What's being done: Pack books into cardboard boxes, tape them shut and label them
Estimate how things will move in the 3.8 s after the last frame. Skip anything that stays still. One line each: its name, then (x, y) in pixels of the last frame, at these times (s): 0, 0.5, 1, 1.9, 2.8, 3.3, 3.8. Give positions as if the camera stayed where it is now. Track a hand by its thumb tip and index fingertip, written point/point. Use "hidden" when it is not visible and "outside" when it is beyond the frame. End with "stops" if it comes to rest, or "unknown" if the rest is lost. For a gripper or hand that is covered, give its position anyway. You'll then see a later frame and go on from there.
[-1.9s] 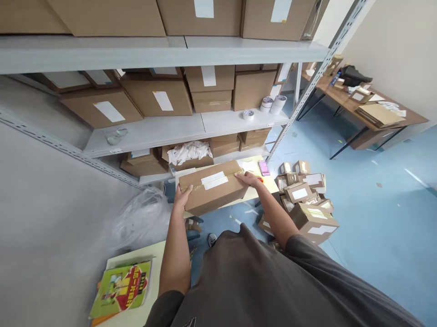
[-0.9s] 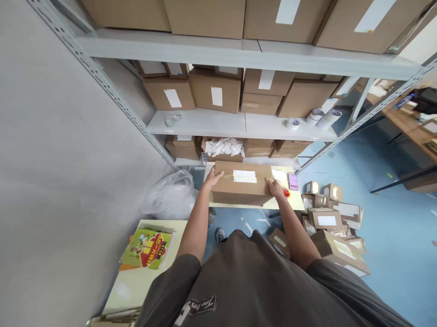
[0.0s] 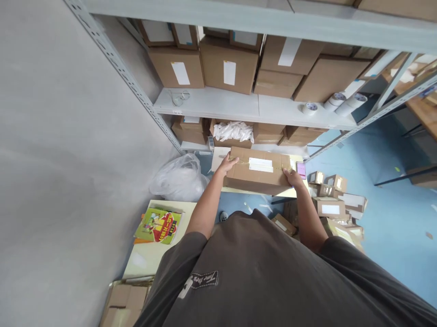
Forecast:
long brown cardboard box: (257, 171) (260, 175) (265, 174) (265, 177) (257, 178) (255, 177) (256, 175)
left hand: (240, 159)/(235, 153) (241, 162)/(235, 157) (242, 167)/(233, 157) (250, 171)/(239, 159) unknown
right hand: (283, 170)/(286, 174) (284, 176)/(287, 181) (287, 175)/(289, 180) (291, 183)/(289, 184) (282, 176)/(282, 181) (281, 177)/(281, 181) (293, 180)/(291, 177)

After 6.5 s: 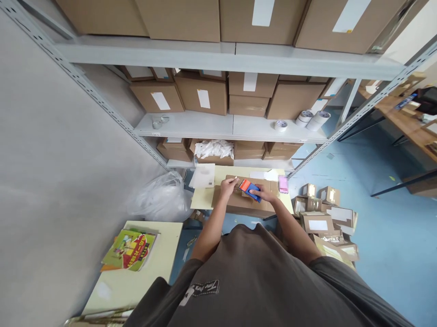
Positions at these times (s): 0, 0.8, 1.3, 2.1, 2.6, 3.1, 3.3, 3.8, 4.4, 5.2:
orange and blue tape dispenser: (249, 189) (248, 185) (243, 185) (243, 186) (277, 193) (301, 199) (288, 198) (286, 202) stops
left hand: (238, 179)/(238, 183) (220, 179)/(222, 184) (223, 185)/(223, 189) (231, 203)/(233, 182) (230, 201)/(231, 181) (231, 199)/(231, 180) (229, 199)/(231, 180) (229, 198)/(229, 180) (235, 193)/(231, 180) (227, 177)/(224, 177)
right hand: (249, 191)/(252, 193) (245, 186)/(252, 189) (238, 188)/(246, 188) (237, 190)/(246, 188) (272, 196)/(280, 195) (293, 200)/(302, 199) (285, 203)/(291, 199) (280, 207)/(282, 205) (274, 194)/(273, 193) (276, 185)/(278, 189)

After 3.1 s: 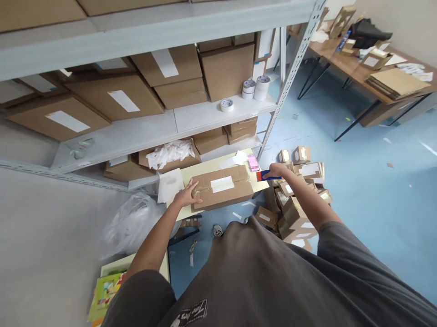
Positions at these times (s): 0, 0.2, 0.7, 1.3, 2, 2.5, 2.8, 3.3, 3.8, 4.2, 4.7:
long brown cardboard box: (221, 187) (221, 186) (221, 186) (221, 186) (215, 189) (203, 171) (208, 175) (206, 170) (204, 168) (203, 173) (199, 173)
orange and blue tape dispenser: (267, 175) (256, 179) (259, 181) (255, 186) stops
left hand: (201, 202)/(197, 182) (200, 202)/(197, 182) (200, 201)/(196, 182) (204, 194)/(198, 182) (186, 184)/(185, 183) (178, 180)/(175, 176) (194, 191)/(186, 185) (193, 196)/(183, 188) (196, 189)/(184, 181) (184, 197)/(169, 186) (190, 185)/(186, 176)
right hand: (262, 178)/(270, 174) (256, 184)/(261, 177) (256, 187)/(257, 184) (244, 179)/(244, 177) (239, 172)/(244, 174) unknown

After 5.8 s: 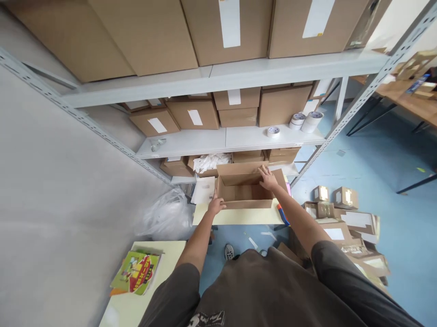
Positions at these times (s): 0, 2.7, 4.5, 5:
long brown cardboard box: (246, 186) (249, 191) (246, 190) (238, 182)
white book: (203, 190) (204, 195) (238, 192) (238, 192)
left hand: (225, 208)/(224, 205) (191, 199)/(191, 196) (229, 210)/(223, 201) (219, 203)/(216, 202)
right hand: (261, 183)/(258, 170) (201, 193)/(204, 191) (275, 186)/(279, 176) (270, 188)/(273, 184)

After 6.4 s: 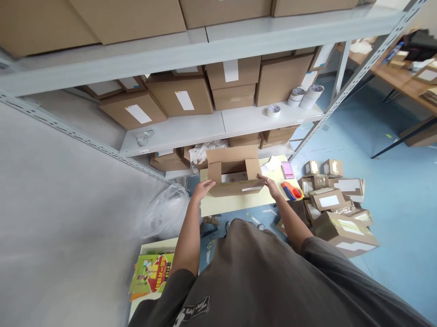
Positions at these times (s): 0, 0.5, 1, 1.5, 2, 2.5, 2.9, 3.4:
orange and blue tape dispenser: (292, 191) (292, 191) (292, 191) (292, 191) (291, 186) (290, 186) (291, 183) (238, 172)
left hand: (215, 183)/(212, 181) (215, 177)/(205, 166) (213, 157)/(210, 153) (214, 172)/(206, 168) (213, 169)/(204, 167) (217, 173)/(204, 173) (219, 174)/(207, 175) (219, 173)/(209, 173)
right hand: (267, 177)/(258, 176) (255, 179)/(265, 167) (255, 180)/(264, 166) (256, 176)/(261, 166) (291, 187)/(292, 186) (289, 194)/(288, 191) (289, 189)/(291, 189) (238, 172)/(244, 175)

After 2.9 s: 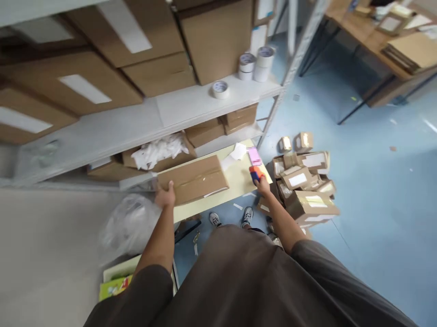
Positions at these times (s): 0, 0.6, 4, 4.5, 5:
long brown cardboard box: (193, 181) (187, 186) (190, 185) (171, 190) (149, 196)
orange and blue tape dispenser: (256, 174) (183, 183) (207, 175) (232, 175) (162, 181)
left hand: (171, 182)/(157, 185) (170, 182)/(159, 183) (166, 184)/(172, 189) unknown
right hand: (255, 181)/(257, 180) (181, 183)/(193, 183) (202, 177)/(214, 172) (227, 179)/(240, 175) (155, 185)/(174, 177)

